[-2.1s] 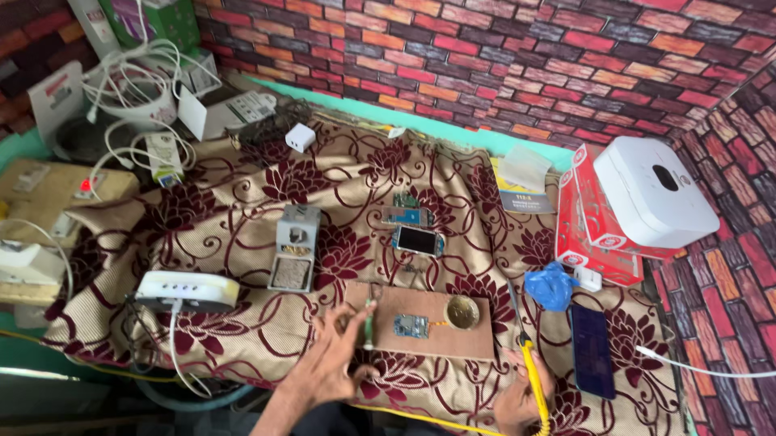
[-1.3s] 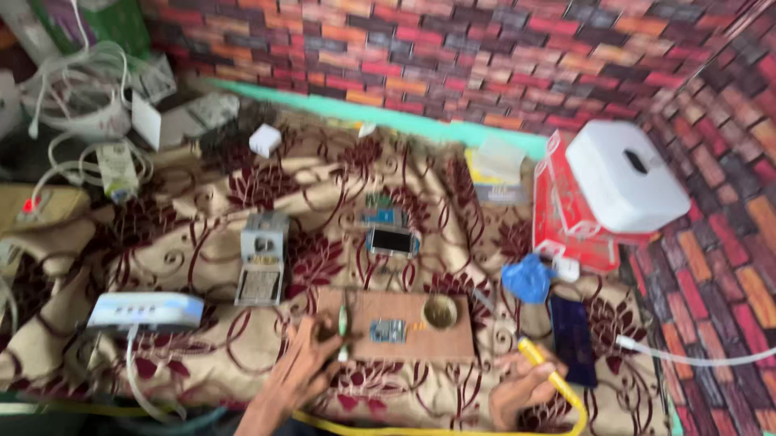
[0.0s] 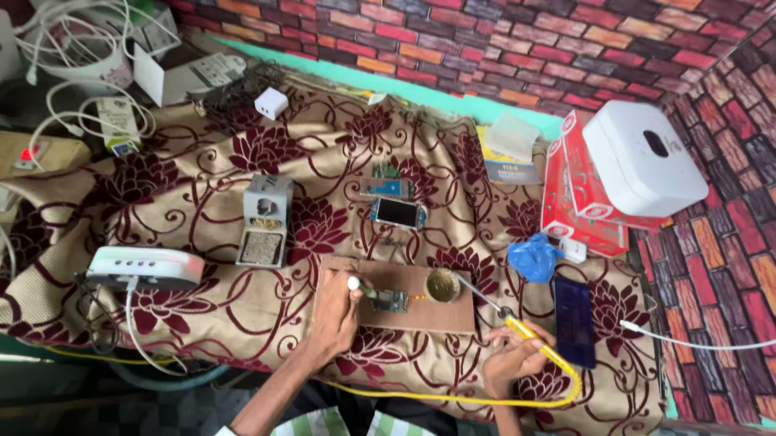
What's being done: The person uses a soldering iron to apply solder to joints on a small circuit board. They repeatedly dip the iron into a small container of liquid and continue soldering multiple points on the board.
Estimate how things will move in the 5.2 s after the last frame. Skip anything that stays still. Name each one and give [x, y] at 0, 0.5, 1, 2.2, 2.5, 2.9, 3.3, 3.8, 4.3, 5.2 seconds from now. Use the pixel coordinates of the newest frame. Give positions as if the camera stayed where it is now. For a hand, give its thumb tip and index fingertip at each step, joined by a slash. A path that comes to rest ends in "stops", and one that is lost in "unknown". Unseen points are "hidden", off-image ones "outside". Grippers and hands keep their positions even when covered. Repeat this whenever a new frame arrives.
yellow soldering iron: [512, 322] [505, 321] [509, 317] [486, 326] [502, 323] [490, 327] [477, 328] [471, 329] [463, 330] [474, 329]
left hand: [357, 286]/[365, 283] [359, 282]/[365, 285] [342, 277]/[358, 279] [346, 282]/[358, 282] [345, 284]/[357, 283] [350, 285]/[360, 284] [362, 285]/[363, 287] stops
right hand: [540, 341]/[529, 322] [536, 337]/[522, 323] [539, 339]/[527, 320] [505, 343]/[498, 328] [531, 346]/[522, 327] [530, 344]/[506, 323] [517, 339]/[495, 324] [510, 337]/[492, 328] [488, 330]/[480, 329] [498, 324]/[489, 347]

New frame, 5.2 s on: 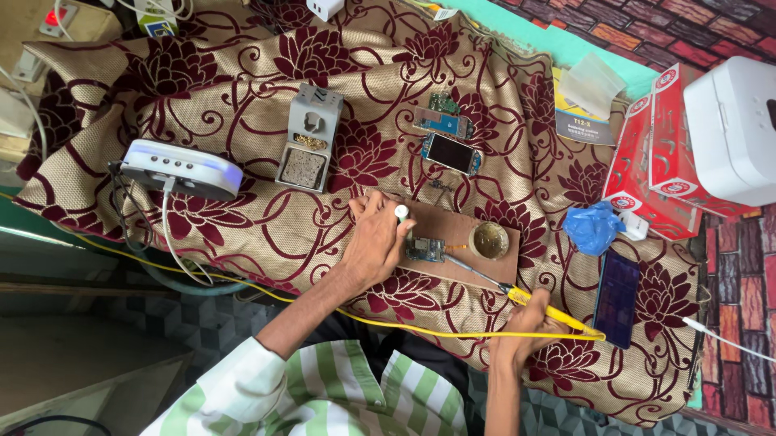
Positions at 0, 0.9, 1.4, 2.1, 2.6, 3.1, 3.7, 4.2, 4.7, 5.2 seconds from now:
yellow soldering iron: [513, 292] [513, 299] [519, 307] [552, 302] [528, 287] [531, 288] [568, 313] [577, 341] [539, 330] [524, 291]
green screwdriver with white cap: [405, 224] [407, 226] [406, 227] [408, 240] [411, 240] [411, 242] [418, 246] [437, 259] [405, 242] [405, 248]
left hand: [411, 222]/[401, 220] [413, 222]/[406, 218] [411, 223]/[401, 222] [414, 240]/[409, 226] [411, 239]/[404, 229] [413, 240]/[403, 224] [424, 251]/[422, 246] [447, 272]/[438, 261] [405, 244]/[403, 232] [406, 249]/[411, 245]
right hand: [540, 291]/[526, 313] [546, 301]/[526, 325] [554, 312]/[537, 317] [580, 329]/[580, 321] [547, 303]/[548, 301] [554, 303]/[546, 304] [611, 354]/[593, 333] [620, 397]/[580, 343] [562, 367]/[559, 338] [568, 309]/[542, 292]

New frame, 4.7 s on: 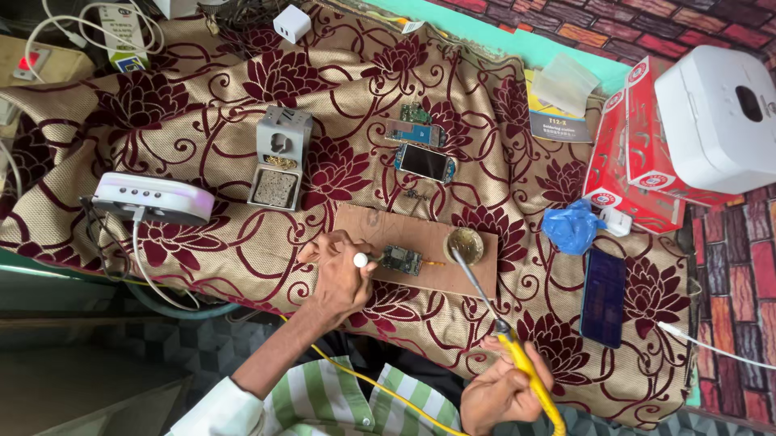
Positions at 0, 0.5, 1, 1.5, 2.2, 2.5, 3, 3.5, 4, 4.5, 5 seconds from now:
yellow soldering iron: [509, 340] [499, 299] [483, 296] [483, 298] [480, 298] [475, 294] [441, 263] [468, 269] [478, 298] [486, 284] [486, 286]
green screwdriver with white cap: [371, 258] [374, 263] [378, 260] [383, 271] [387, 281] [384, 284] [383, 277] [377, 266] [376, 270] [376, 266] [383, 268]
left hand: [371, 260]/[369, 248] [375, 265]/[380, 260] [380, 267]/[381, 258] [387, 273]/[387, 269] [401, 281]/[381, 281] [398, 284]/[380, 285] [394, 280]/[384, 277] [383, 270]/[377, 267] [384, 271]/[378, 269] [381, 271]/[380, 271] [394, 269]/[383, 266]
right hand: [531, 378]/[531, 347] [542, 316]/[518, 299] [527, 314]/[510, 301] [525, 313]/[509, 302] [523, 311]/[506, 301] [517, 304]/[504, 299] [460, 246]/[464, 269] [487, 253]/[490, 282] [501, 292]/[500, 309] [505, 273]/[507, 280] [508, 283]/[507, 298]

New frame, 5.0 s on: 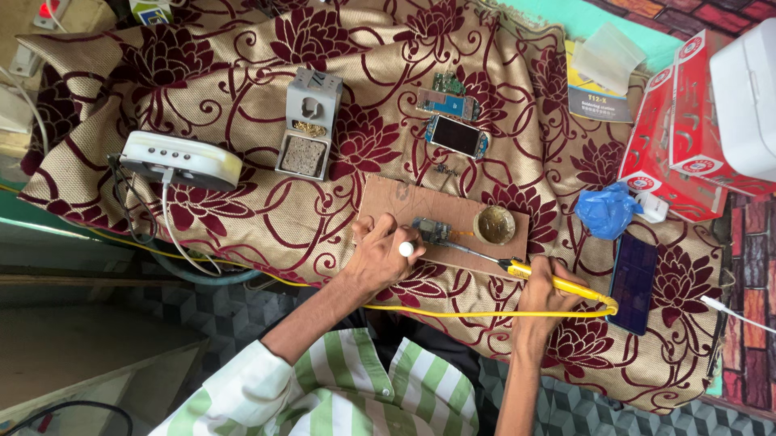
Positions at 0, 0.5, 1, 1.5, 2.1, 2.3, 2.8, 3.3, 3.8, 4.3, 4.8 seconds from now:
yellow soldering iron: [515, 268] [508, 271] [526, 293] [520, 305] [498, 306] [494, 307] [459, 302] [443, 308] [446, 310] [458, 332] [468, 301]
green screwdriver with white cap: [411, 243] [411, 242] [408, 244] [391, 229] [391, 231] [398, 233] [406, 238] [408, 239] [422, 226] [418, 228] [411, 229]
left hand: [421, 245]/[411, 242] [423, 243]/[412, 241] [418, 244]/[408, 245] [395, 227]/[393, 223] [397, 228]/[397, 226] [405, 234]/[403, 227] [414, 239]/[407, 234] [420, 239]/[410, 231] [432, 227]/[413, 221] [429, 228]/[417, 221] [418, 233]/[410, 227]
right hand: [539, 266]/[536, 282] [541, 272]/[533, 289] [568, 301]/[541, 303] [549, 319]/[525, 311] [509, 317]/[509, 314] [502, 317]/[506, 313] [463, 313]/[471, 313] [441, 330]/[449, 331] [445, 336]/[454, 335] [457, 350]/[470, 348] [472, 317]/[479, 318]

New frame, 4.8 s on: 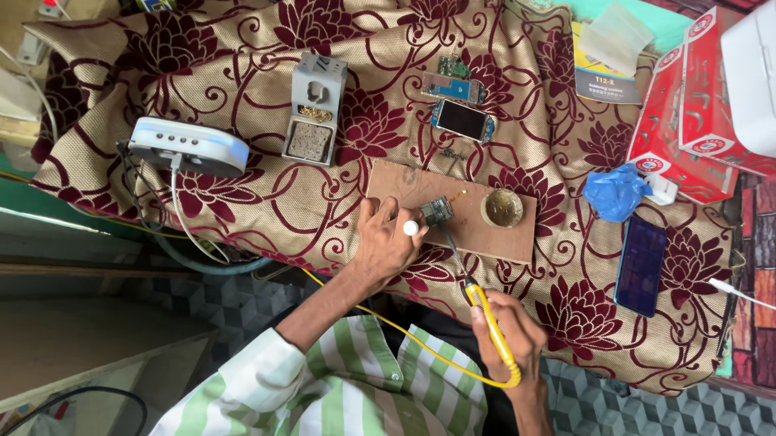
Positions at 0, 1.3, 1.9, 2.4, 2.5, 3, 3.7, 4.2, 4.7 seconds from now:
yellow soldering iron: [475, 293] [565, 296] [583, 259] [578, 262] [576, 261] [564, 270] [540, 276] [538, 268] [534, 268]
green screwdriver with white cap: [417, 223] [397, 221] [407, 214] [402, 217] [389, 207] [385, 215] [391, 226] [391, 211] [381, 204]
left hand: [424, 226]/[416, 221] [399, 222]/[402, 222] [412, 219]/[415, 219] [407, 215]/[409, 217] [392, 205]/[398, 206] [389, 212]/[392, 208] [391, 229]/[395, 222] [398, 213]/[389, 209] [379, 204]/[380, 197]
right hand: [480, 309]/[487, 310] [562, 314]/[580, 297] [584, 274]/[594, 266] [578, 280]/[591, 267] [581, 282]/[592, 269] [573, 297]/[578, 278] [544, 301]/[555, 280] [541, 293]/[554, 278] [538, 287]/[549, 274]

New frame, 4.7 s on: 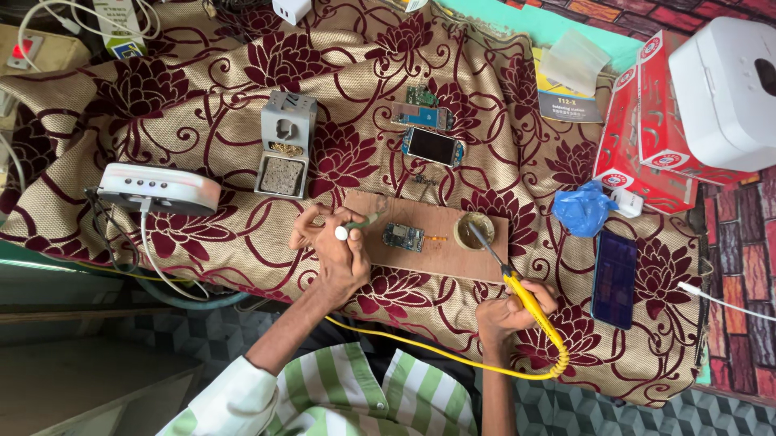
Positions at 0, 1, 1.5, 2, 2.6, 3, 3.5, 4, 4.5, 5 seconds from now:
yellow soldering iron: [512, 281] [494, 286] [494, 292] [496, 286] [491, 278] [463, 250] [463, 237] [507, 286] [496, 283] [494, 281]
green screwdriver with white cap: [358, 225] [367, 230] [377, 239] stops
left hand: [356, 225]/[358, 218] [370, 226]/[369, 221] [383, 240]/[381, 235] [383, 242]/[381, 237] [388, 243]/[384, 236] [385, 242]/[382, 234] [387, 243]/[382, 234] [385, 244]/[379, 230] [385, 241]/[382, 235] [387, 242]/[382, 235]
right hand: [516, 300]/[527, 286] [533, 296]/[510, 287] [536, 302]/[512, 294] [533, 292]/[508, 288] [525, 275]/[506, 282] [471, 235]/[476, 249] [460, 223]/[476, 233] [544, 291]/[528, 289] [532, 287]/[514, 283] [529, 282]/[513, 282]

